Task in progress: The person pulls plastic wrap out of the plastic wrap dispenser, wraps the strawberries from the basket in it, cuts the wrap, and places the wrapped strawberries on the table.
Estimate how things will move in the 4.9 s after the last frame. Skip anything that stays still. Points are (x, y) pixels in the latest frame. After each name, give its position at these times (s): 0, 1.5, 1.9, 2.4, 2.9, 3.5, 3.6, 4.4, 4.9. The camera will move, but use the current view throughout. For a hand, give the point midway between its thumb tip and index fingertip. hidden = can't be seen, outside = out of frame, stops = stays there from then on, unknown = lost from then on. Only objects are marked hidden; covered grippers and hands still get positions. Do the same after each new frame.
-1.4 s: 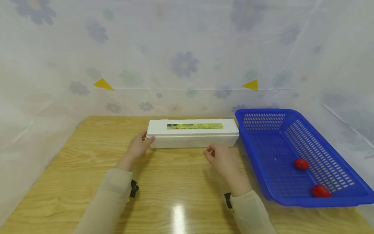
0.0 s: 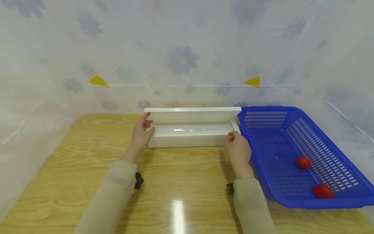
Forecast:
left hand: (153, 120) (157, 132) (158, 132) (166, 132) (164, 126) (162, 125) (162, 124) (159, 122) (156, 123)
right hand: (230, 136) (227, 123) (227, 121) (226, 116) (228, 117) (229, 119) (229, 119) (233, 119) (237, 121)

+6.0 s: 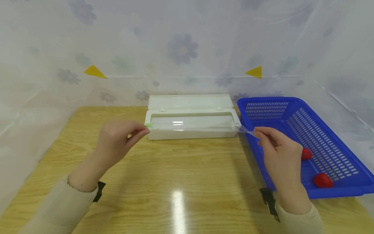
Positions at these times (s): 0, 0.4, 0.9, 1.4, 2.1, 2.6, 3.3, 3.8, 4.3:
clear plastic wrap sheet: (199, 128) (198, 133) (197, 154) (196, 158) (196, 160) stops
left hand: (149, 131) (146, 143) (156, 183) (159, 186) (159, 189) stops
right hand: (258, 129) (264, 144) (253, 185) (241, 195) (233, 199) (233, 200) (234, 195) (237, 196) (238, 198)

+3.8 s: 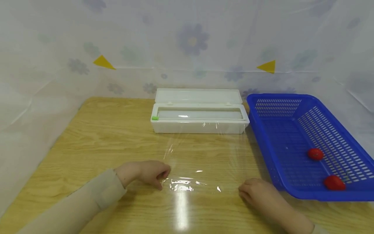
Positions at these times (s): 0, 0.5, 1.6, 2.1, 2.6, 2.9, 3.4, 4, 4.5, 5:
clear plastic wrap sheet: (205, 155) (204, 155) (205, 156) (205, 156) (205, 155) (205, 156) (202, 156) (202, 152) (202, 151) (201, 147)
red strawberry: (316, 154) (316, 154) (316, 154) (312, 148) (310, 144) (295, 129) (215, 156) (199, 161) stops

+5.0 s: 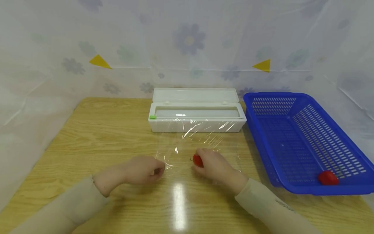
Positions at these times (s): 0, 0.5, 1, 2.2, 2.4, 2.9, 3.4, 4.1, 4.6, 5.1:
red strawberry: (198, 160) (198, 160) (199, 159) (199, 158) (199, 158) (200, 157) (199, 155) (199, 155) (199, 154) (199, 152)
left hand: (160, 177) (161, 159) (158, 153) (190, 165) (194, 161) (196, 159) (198, 156) (198, 156) (196, 154) (195, 152)
right hand: (196, 164) (197, 166) (199, 159) (200, 156) (200, 155) (200, 150) (202, 150) (205, 156) (211, 157) (210, 156)

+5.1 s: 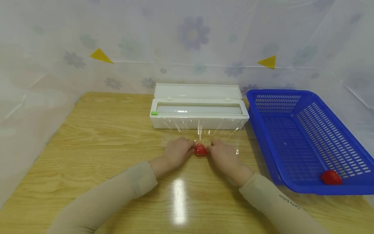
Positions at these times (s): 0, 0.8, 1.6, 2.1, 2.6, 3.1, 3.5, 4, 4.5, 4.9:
clear plastic wrap sheet: (201, 136) (201, 132) (201, 131) (200, 129) (200, 128) (201, 125) stops
red strawberry: (200, 150) (200, 144) (201, 140) (200, 137) (200, 135) (202, 131) (201, 128) stops
left hand: (197, 150) (195, 141) (197, 139) (196, 139) (197, 135) (192, 130) (192, 128) stops
right hand: (212, 154) (207, 147) (208, 139) (207, 140) (204, 134) (205, 131) (214, 129) (215, 128) (223, 127) (221, 126)

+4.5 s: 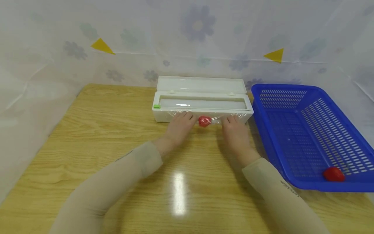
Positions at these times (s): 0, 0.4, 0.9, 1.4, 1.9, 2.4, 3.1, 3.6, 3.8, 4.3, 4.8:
clear plastic wrap sheet: (205, 118) (204, 118) (204, 119) (204, 120) (204, 121) (204, 121) (205, 122) (205, 123) (205, 123) stops
red strawberry: (205, 121) (204, 122) (205, 122) (205, 125) (204, 126) (204, 127) stops
left hand: (193, 121) (195, 122) (196, 122) (196, 124) (196, 126) (196, 128) (196, 128) stops
right hand: (226, 123) (224, 122) (217, 123) (221, 126) (220, 126) (222, 128) (222, 131) (222, 132) (222, 132) (219, 135) (239, 116)

